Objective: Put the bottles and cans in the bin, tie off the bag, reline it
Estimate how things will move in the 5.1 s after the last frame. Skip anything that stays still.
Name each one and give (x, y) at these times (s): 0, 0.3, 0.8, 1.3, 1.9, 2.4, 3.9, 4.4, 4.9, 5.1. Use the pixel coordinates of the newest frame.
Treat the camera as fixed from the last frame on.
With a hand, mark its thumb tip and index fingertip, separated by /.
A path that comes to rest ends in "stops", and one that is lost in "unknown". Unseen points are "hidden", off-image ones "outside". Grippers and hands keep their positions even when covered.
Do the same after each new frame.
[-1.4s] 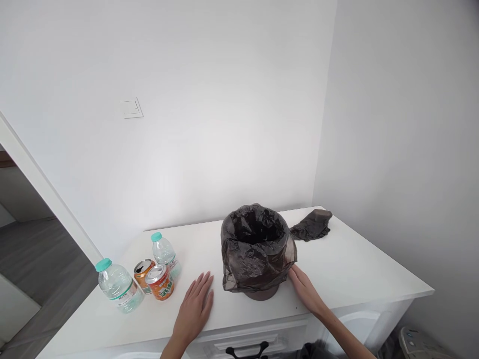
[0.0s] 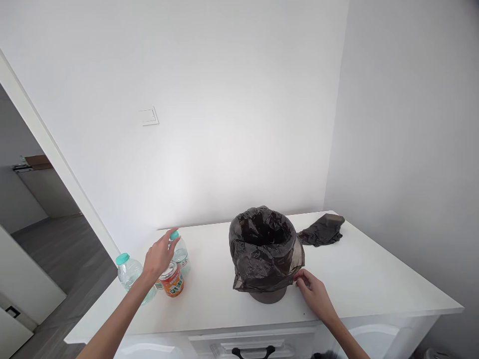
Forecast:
clear bottle with teal cap: (180, 254) (183, 242) (251, 225) hidden hidden hidden hidden hidden hidden hidden
clear bottle with teal cap: (132, 274) (132, 274) (132, 274) (132, 274) (127, 277) (263, 231) hidden hidden hidden hidden
orange soda can: (172, 280) (172, 280) (172, 280) (172, 280) (172, 280) (172, 280) (249, 235) (250, 242) stops
orange soda can: (160, 268) (160, 268) (160, 268) (160, 268) (160, 268) (160, 268) (160, 268) (162, 274) (186, 218) (231, 216)
left hand: (178, 237)/(178, 231) (178, 232)/(175, 228) (239, 215)/(238, 207) (200, 222)/(201, 218) (123, 252)/(124, 247) (257, 225)/(265, 211) (250, 235)/(241, 212) (166, 263)/(157, 255) (188, 224)/(172, 211) (231, 222)/(217, 205)

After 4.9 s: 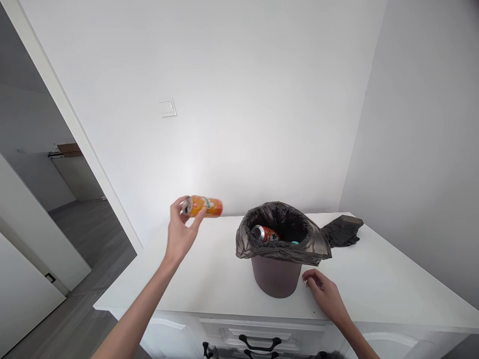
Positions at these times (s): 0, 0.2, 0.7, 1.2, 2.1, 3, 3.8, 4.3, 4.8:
black trash bag: (281, 235) (281, 235) (281, 235) (281, 235) (281, 235) (284, 231) (268, 236) (269, 234) (269, 238)
orange soda can: (202, 206) (246, 207) (277, 226) (280, 233) (280, 233) (280, 233) (280, 233) hidden hidden
left hand: (204, 212)/(189, 199) (247, 212)/(233, 195) (279, 222)/(269, 204) (208, 268)/(203, 260) (206, 275)/(202, 262) (235, 227)/(249, 239) (226, 222)/(218, 217) (193, 223)/(167, 212) (232, 263)/(230, 241)
right hand: (309, 278)/(305, 280) (309, 277)/(305, 280) (309, 276)/(305, 280) (308, 277)/(304, 279) (308, 279)/(304, 281) (327, 213)/(308, 211) (311, 204)/(300, 210) (357, 206)/(339, 208) (311, 265)/(303, 245)

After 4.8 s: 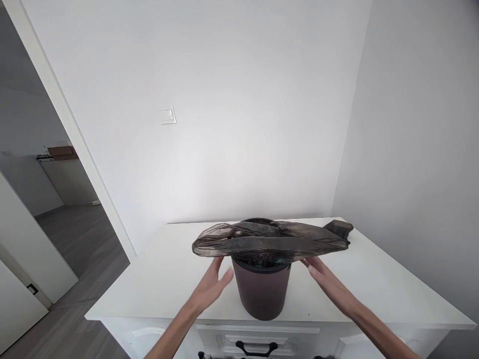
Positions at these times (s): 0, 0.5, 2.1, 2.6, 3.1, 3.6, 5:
black trash bag: (266, 242) (262, 235) (271, 246) (264, 246) (261, 248) (251, 247) (339, 182)
left hand: (231, 266)/(228, 245) (218, 210)/(228, 211) (258, 239)/(260, 248) (247, 230)/(252, 240) (258, 220)/(262, 237) (243, 215)/(245, 222) (261, 278)/(255, 263)
right hand: (306, 267)/(298, 248) (302, 198)/(297, 202) unknown

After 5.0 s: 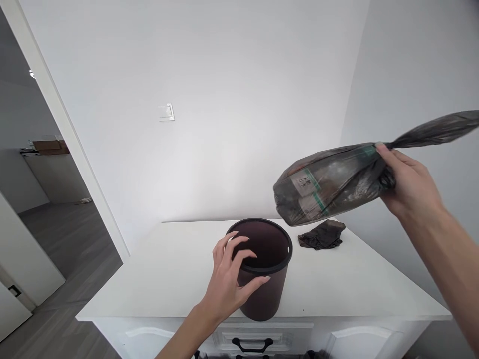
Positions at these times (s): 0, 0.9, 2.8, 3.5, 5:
purple waste bin: (260, 271) (265, 264) (260, 246) stops
black trash bag: (337, 182) (369, 249) (354, 256) stops
left hand: (262, 275)/(256, 260) (265, 272)/(260, 272) (232, 288)/(236, 289) (291, 308)/(281, 289) (221, 278)/(228, 280)
right hand: (376, 145)/(365, 162) (337, 247)/(337, 248) unknown

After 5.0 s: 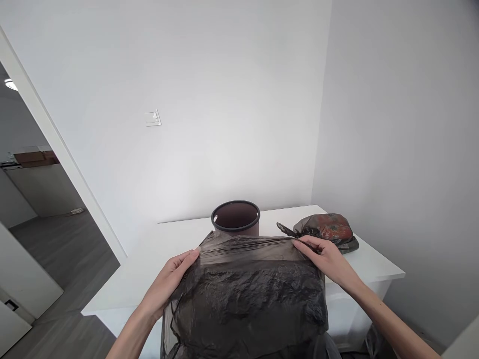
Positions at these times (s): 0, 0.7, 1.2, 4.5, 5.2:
black trash bag: (247, 297) (243, 285) (242, 283) (249, 211) (250, 216)
left hand: (203, 251)/(211, 256) (239, 264)/(223, 284) (210, 250)/(201, 270) (198, 223)/(198, 201) unknown
right hand: (296, 243)/(296, 252) (231, 296)/(247, 305) (268, 269)/(280, 288) (242, 213)/(239, 199) unknown

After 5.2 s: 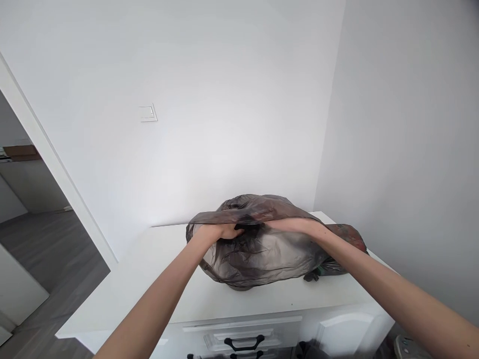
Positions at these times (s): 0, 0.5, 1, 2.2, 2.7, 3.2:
black trash bag: (257, 231) (256, 233) (248, 232) (237, 229) (239, 233) (239, 242)

